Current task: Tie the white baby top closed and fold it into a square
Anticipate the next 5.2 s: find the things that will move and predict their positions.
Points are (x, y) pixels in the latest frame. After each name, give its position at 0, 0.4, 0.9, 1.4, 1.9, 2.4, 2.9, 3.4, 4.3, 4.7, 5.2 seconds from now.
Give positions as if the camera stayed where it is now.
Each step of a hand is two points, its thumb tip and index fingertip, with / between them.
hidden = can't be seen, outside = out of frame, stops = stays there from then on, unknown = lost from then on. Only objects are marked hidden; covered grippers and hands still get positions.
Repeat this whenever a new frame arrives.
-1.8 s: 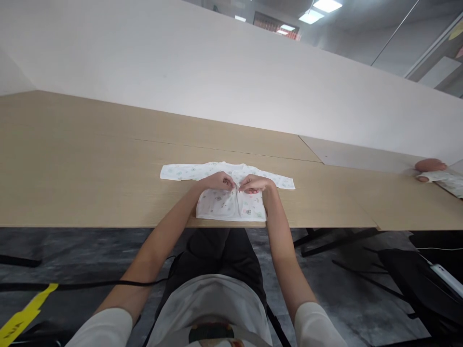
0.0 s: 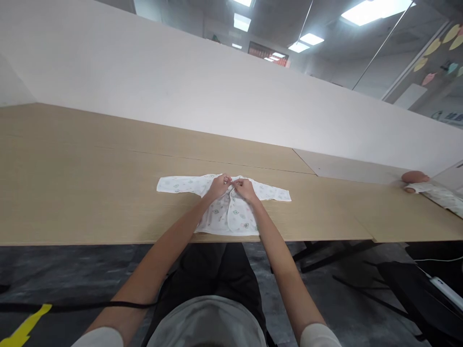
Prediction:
left hand: (231, 182)/(231, 181) (229, 182)/(231, 179) (228, 182)/(231, 178) (229, 192)/(233, 194) (230, 194)/(234, 193) (234, 191)/(234, 193) (229, 192)/(230, 195) (229, 204)/(232, 206) (229, 205)/(233, 204) (232, 204)/(234, 200) (232, 209)/(233, 200)
right hand: (235, 183)/(232, 186) (234, 185)/(232, 185) (235, 184)/(234, 185) (233, 185)/(236, 191) (236, 195)/(240, 197) (233, 195)/(238, 197) (236, 195)/(239, 197) (233, 206)/(241, 206) (236, 207)/(238, 207) (232, 207)/(238, 206) (234, 208)/(235, 209)

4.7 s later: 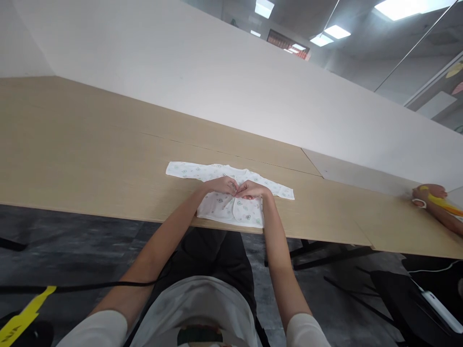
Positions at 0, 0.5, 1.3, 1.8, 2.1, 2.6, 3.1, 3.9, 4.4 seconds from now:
left hand: (236, 195)/(238, 192) (235, 200)/(237, 192) (235, 198)/(234, 190) (232, 200)/(235, 192) (234, 198)/(236, 191) (234, 196)/(236, 189) (233, 197)/(235, 191) (227, 176)/(227, 171) (206, 161)/(202, 159)
right hand: (236, 198)/(242, 198) (237, 199)/(238, 200) (237, 198)/(237, 199) (238, 200)/(237, 201) (236, 201)/(239, 201) (236, 199)/(238, 199) (237, 198)/(237, 197) (244, 176)/(248, 184) (278, 183)/(280, 183)

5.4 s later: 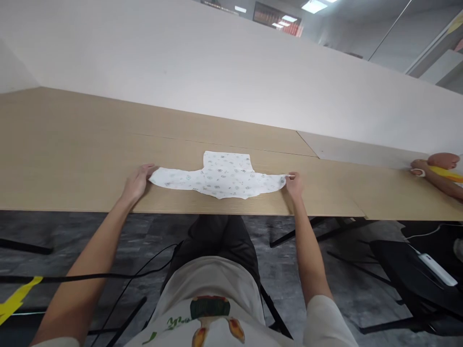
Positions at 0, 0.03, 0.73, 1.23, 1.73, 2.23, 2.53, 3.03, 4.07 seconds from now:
left hand: (150, 169)/(155, 167) (153, 170)/(157, 168) (160, 179)/(161, 173) (198, 163)/(196, 154) (237, 181)/(243, 173) (202, 191)/(207, 188) (204, 190)/(208, 189) (200, 166)/(206, 166) (211, 165)/(214, 160)

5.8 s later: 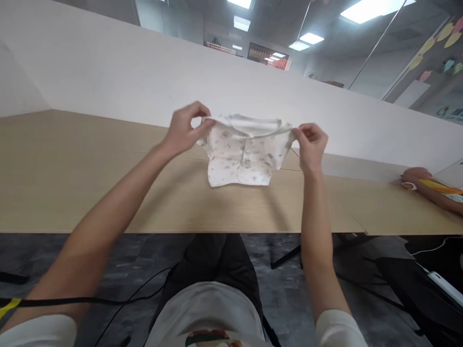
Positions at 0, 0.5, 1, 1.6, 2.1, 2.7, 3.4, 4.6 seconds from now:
white patterned baby top: (243, 152) (227, 199) (225, 204) (225, 198) stops
left hand: (213, 121)/(209, 119) (213, 173)/(209, 170) (182, 177)/(177, 179) (225, 179)/(225, 182) (227, 179)/(227, 181) (230, 180)/(229, 183) (227, 186)/(227, 190) (227, 200)/(228, 201)
right hand: (294, 129)/(294, 132) (251, 175)/(256, 176) (275, 190)/(274, 187) (232, 178)/(229, 179) (233, 181)/(228, 181) (233, 178)/(234, 175) (231, 189)/(231, 185) (231, 203)/(234, 204)

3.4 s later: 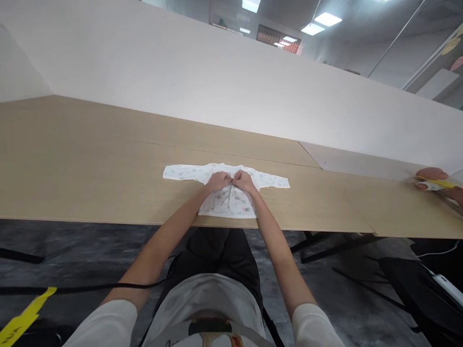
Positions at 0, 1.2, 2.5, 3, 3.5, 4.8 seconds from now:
left hand: (231, 180)/(230, 183) (231, 193)/(231, 194) (232, 183)/(234, 184) (230, 172)/(231, 172) stops
right hand: (234, 183)/(235, 179) (235, 197)/(237, 198) (244, 170)/(246, 171) (235, 174)/(233, 175) (239, 174)/(233, 174) (235, 174)/(235, 176)

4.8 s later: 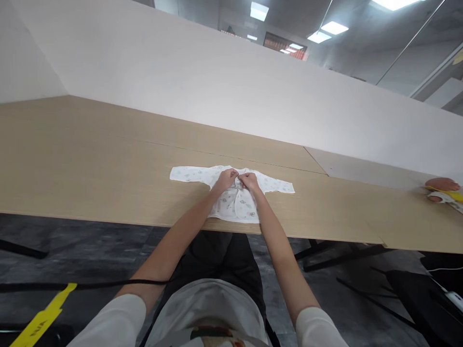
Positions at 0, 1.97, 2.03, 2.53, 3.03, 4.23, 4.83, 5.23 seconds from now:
right hand: (240, 177)/(240, 180) (239, 184)/(242, 179) (240, 184)/(242, 179) (241, 185)/(241, 183) (237, 196)/(244, 200) (239, 197)/(240, 198) (239, 196)/(243, 197) (237, 196)/(244, 199)

